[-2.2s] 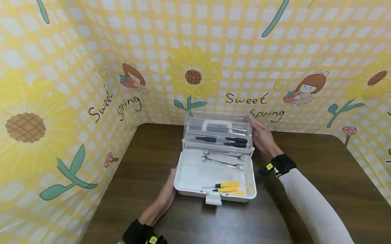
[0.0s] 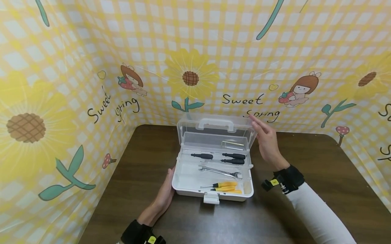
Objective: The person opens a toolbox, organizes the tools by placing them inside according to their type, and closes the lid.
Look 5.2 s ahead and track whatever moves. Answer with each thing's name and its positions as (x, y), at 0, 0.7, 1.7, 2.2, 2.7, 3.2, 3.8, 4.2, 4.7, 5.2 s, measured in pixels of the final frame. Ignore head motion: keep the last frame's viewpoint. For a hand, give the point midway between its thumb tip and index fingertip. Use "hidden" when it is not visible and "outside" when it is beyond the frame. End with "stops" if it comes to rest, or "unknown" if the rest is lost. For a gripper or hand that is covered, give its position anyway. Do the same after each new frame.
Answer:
white toolbox with clear lid: (214, 160) (214, 162) (213, 167) (214, 170) stops
right hand: (245, 119) (238, 127) (236, 144) (237, 162) (235, 173) (234, 180) (233, 180) (233, 180) (234, 179) (237, 201)

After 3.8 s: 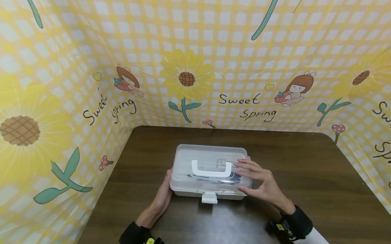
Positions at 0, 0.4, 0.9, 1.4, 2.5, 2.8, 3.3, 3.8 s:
left hand: (167, 166) (167, 166) (167, 166) (164, 163) (172, 151) (173, 151) stops
right hand: (231, 180) (230, 180) (232, 179) (234, 201) (209, 200) (208, 197) (208, 192) (208, 190)

